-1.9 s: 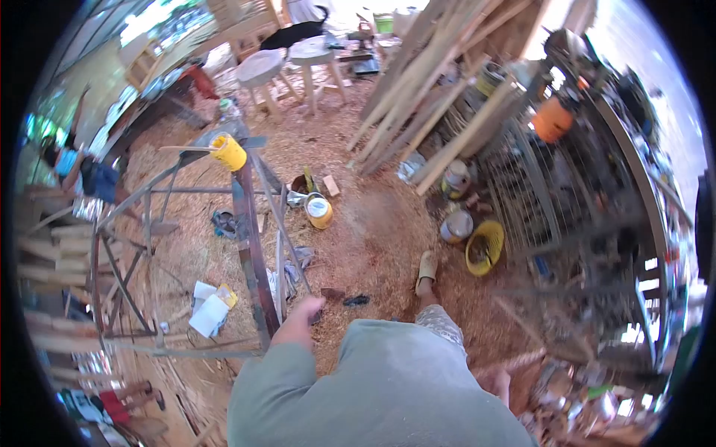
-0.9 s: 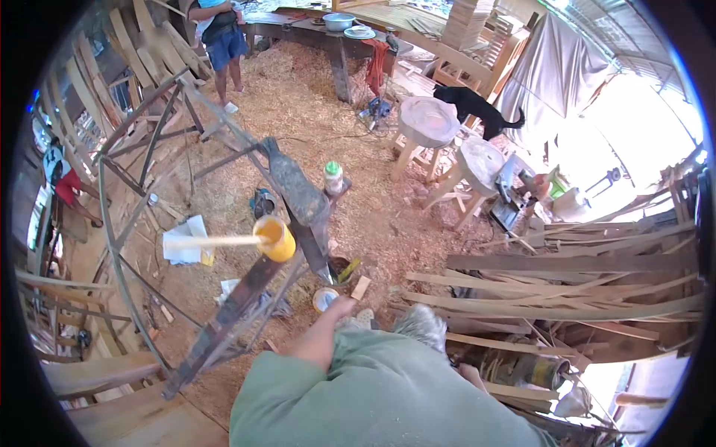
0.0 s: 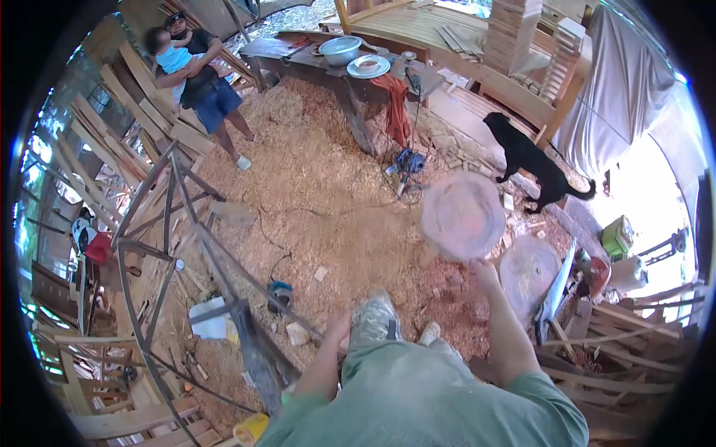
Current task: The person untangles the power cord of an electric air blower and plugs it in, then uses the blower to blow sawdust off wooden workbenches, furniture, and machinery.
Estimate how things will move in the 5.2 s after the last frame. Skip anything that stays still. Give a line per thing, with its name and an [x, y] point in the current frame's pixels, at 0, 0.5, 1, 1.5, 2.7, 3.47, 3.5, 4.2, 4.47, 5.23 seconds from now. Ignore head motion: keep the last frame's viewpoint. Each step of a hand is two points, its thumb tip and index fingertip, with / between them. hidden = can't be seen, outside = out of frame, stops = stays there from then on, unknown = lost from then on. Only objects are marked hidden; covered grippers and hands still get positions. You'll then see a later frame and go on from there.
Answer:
red-orange cloth: [396, 107] [396, 107] [396, 107] [392, 106] [435, 144] [448, 196] stops
blue electric air blower: [409, 163] [409, 163] [409, 163] [409, 163] [409, 163] [411, 164] [410, 165] [409, 149] [410, 143] [341, 165]
black power cord: [324, 212] [324, 212] [324, 212] [324, 212] [324, 212] [324, 212] [324, 212] [376, 211] [389, 173] [391, 177]
left hand: [352, 313]/[350, 317] [316, 263]/[312, 269] [306, 173]/[305, 182] [296, 171]/[293, 179] [340, 117]/[337, 123] [404, 156]/[400, 158] [404, 158]/[400, 159] [400, 145]/[400, 147] [404, 144]/[402, 148] [348, 162]/[343, 165]
right hand: [474, 261]/[471, 261] [461, 291]/[461, 293] [411, 89]/[412, 91] [397, 93]/[403, 95] [457, 121]/[457, 125] [394, 176]/[409, 185] [394, 177]/[409, 185] [401, 157]/[407, 161] [401, 143]/[413, 145] [427, 141]/[420, 145]

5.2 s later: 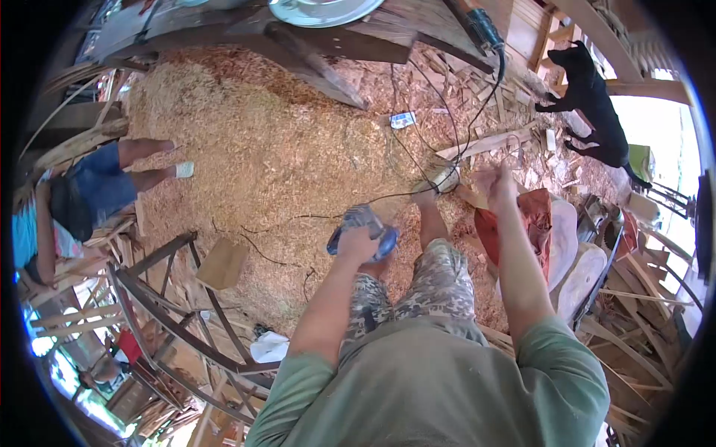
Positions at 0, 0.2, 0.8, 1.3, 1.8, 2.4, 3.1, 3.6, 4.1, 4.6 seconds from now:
blue electric air blower: [362, 231] [309, 264] outside outside [310, 422] [303, 407] [307, 345] outside hidden hidden
black power cord: [431, 188] [395, 204] [412, 205] [568, 352] [358, 287] [335, 388] [285, 261] [375, 266] [336, 254] [386, 183]
left hand: [381, 240]/[370, 237] [314, 278]/[303, 282] outside outside outside/[288, 446] [311, 435]/[298, 427] [296, 369]/[288, 364] outside outside outside
right hand: [504, 160]/[489, 161] [436, 219]/[422, 227] [479, 154]/[478, 159] unknown

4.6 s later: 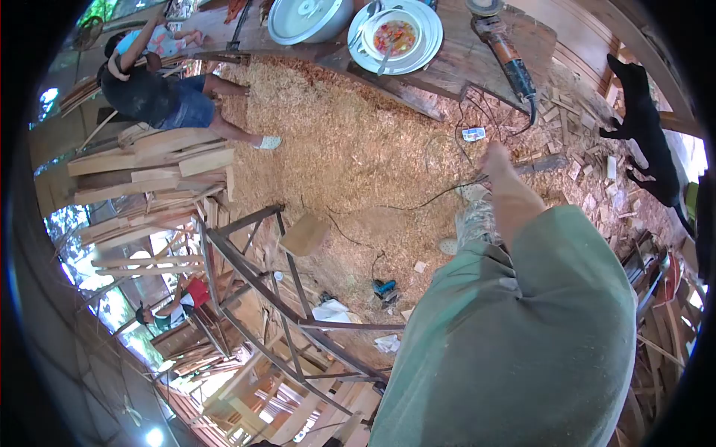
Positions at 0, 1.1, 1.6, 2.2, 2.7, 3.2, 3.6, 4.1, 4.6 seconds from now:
blue electric air blower: hidden [318, 353] [447, 337] [372, 289] [324, 260] [249, 226] [190, 204] [172, 221] [183, 247]
black power cord: [447, 192] [421, 234] [396, 237] [294, 252] [242, 211] [208, 164] [187, 187] [198, 188] [184, 206]
left hand: [264, 425]/[266, 421] [295, 362]/[298, 363] [433, 337]/[435, 337] [365, 291]/[369, 292] [323, 264]/[328, 265] [244, 226]/[252, 230] [187, 201]/[194, 204] [171, 219]/[175, 221] [180, 240]/[182, 244]
right hand: [484, 141]/[480, 150] [520, 203]/[527, 205] [407, 226]/[416, 214] [300, 250]/[304, 243] [246, 188]/[252, 187] [205, 164]/[211, 163] [182, 177]/[185, 175] [185, 164]/[187, 163] [186, 214]/[187, 213]

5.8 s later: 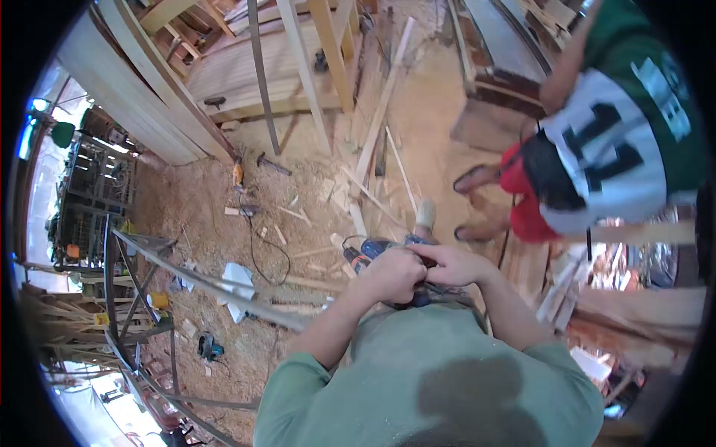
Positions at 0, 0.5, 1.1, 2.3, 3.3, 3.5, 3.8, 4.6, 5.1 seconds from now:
blue electric air blower: [378, 257] [439, 86] outside outside outside outside outside outside outside
black power cord: [352, 238] [453, 72] outside outside outside outside outside outside outside
left hand: [410, 288]/[411, 281] [466, 103]/[463, 101] outside outside outside outside outside outside outside
right hand: [425, 268]/[409, 249] [458, 86]/[454, 93] outside outside outside outside outside outside outside

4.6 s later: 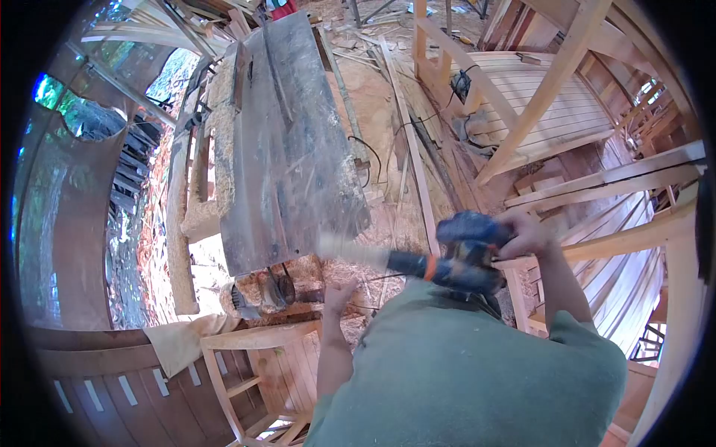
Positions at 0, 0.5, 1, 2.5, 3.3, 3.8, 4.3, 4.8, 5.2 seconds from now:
blue electric air blower: [464, 251] [543, 229] [505, 327] [515, 357] [496, 275] [535, 274] [534, 281] [490, 291] [367, 321]
black power cord: [375, 279] [355, 285] [367, 298] [322, 367] [400, 361] [427, 337] [307, 271] [396, 278] [379, 287]
left hand: [355, 283]/[349, 291] [337, 271]/[330, 284] [330, 284]/[340, 295] [292, 345]/[300, 348] [286, 330]/[315, 348] [339, 290]/[362, 319] [191, 378]/[178, 354] [392, 321]/[392, 318] [373, 339]/[372, 337]
right hand: [504, 255]/[485, 236] [557, 226]/[557, 225] [515, 318]/[516, 324] [507, 350]/[511, 353] [499, 282]/[497, 267] [536, 279]/[537, 269] [540, 281]/[538, 277] [487, 295]/[495, 267] [374, 346]/[375, 337]

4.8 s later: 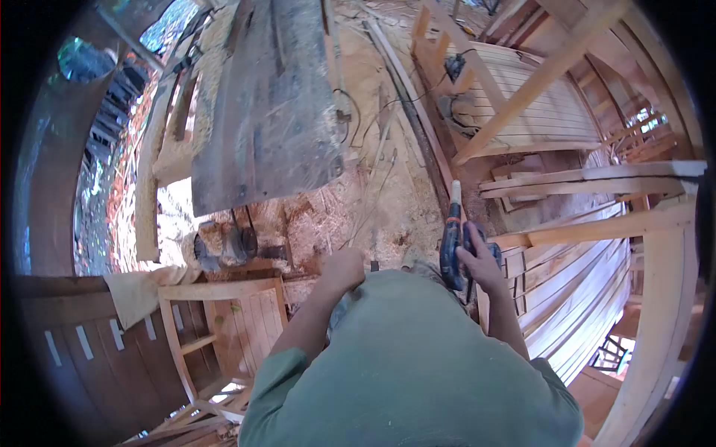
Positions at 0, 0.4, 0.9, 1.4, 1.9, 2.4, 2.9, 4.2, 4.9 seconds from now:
blue electric air blower: [461, 248] [329, 266] [401, 248] [462, 252] [323, 270] [375, 225] [439, 224] [430, 182] [439, 151]
black power cord: [364, 223] [345, 226] [301, 280] [333, 277] [340, 261] [308, 326] [305, 411] [375, 193] [380, 108]
left hand: [355, 268]/[355, 266] [333, 282]/[332, 282] [228, 291]/[231, 304] [240, 290]/[245, 289] [322, 250]/[326, 248] [267, 378]/[273, 382] outside [345, 204]/[341, 211] [366, 175]/[361, 181]
right hand: [458, 251]/[467, 225] [333, 294]/[335, 286] [409, 238]/[411, 243] [460, 247]/[455, 235] [346, 273]/[353, 272] [377, 210]/[392, 220] [442, 203]/[445, 217] [453, 167]/[446, 178] [443, 150]/[447, 153]

